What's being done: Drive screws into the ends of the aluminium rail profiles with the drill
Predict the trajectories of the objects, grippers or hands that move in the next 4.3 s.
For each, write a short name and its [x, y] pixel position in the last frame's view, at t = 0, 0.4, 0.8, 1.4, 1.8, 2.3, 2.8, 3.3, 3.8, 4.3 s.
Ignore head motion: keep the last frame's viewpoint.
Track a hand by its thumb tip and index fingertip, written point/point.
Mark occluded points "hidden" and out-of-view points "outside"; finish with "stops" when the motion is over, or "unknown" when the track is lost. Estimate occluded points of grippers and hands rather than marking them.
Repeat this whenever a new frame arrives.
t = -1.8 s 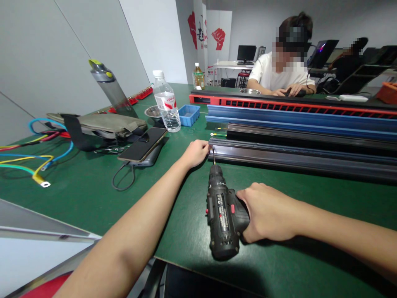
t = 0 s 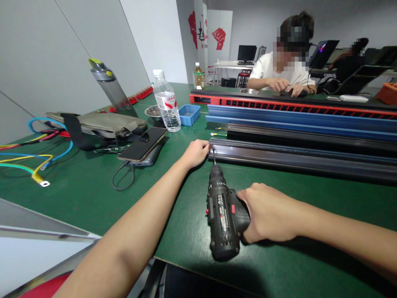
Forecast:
right hand: [248, 236]/[247, 222] [248, 237]/[248, 221] [248, 236]/[247, 222] [248, 237]/[248, 222] [249, 237]/[249, 221] [248, 237]/[249, 221] [248, 242]/[248, 225] [243, 240]/[245, 225] [242, 239]/[244, 225] [239, 246]/[244, 226]

